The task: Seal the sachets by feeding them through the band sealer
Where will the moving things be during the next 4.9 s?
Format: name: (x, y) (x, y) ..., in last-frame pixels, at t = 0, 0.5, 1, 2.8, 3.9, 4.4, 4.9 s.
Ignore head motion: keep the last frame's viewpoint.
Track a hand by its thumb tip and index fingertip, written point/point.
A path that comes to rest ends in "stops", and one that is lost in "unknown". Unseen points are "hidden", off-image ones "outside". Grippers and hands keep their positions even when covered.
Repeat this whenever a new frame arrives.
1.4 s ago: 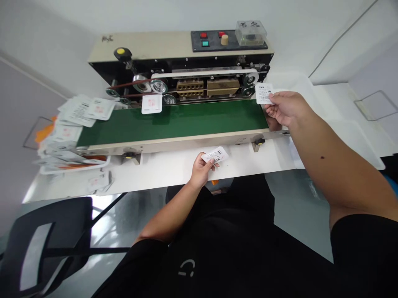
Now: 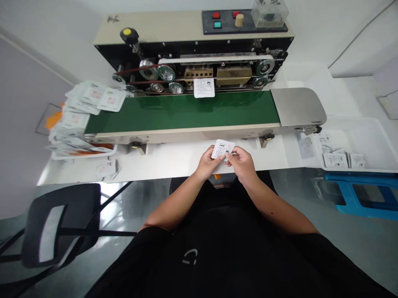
white printed sachet: (223, 151) (282, 89) (260, 84) (113, 96) stops
small stack of white sachets: (335, 160) hidden hidden (330, 152) hidden (248, 175) (235, 168)
left hand: (224, 157)/(222, 152) (222, 156)/(222, 155) (221, 156)/(221, 156) (224, 154)/(220, 154) (230, 157)/(226, 157) (252, 181)/(251, 173) (237, 169)/(234, 166)
right hand: (225, 153)/(225, 152) (291, 90)/(286, 92) (267, 82)/(264, 85) (331, 152)/(331, 144) unknown

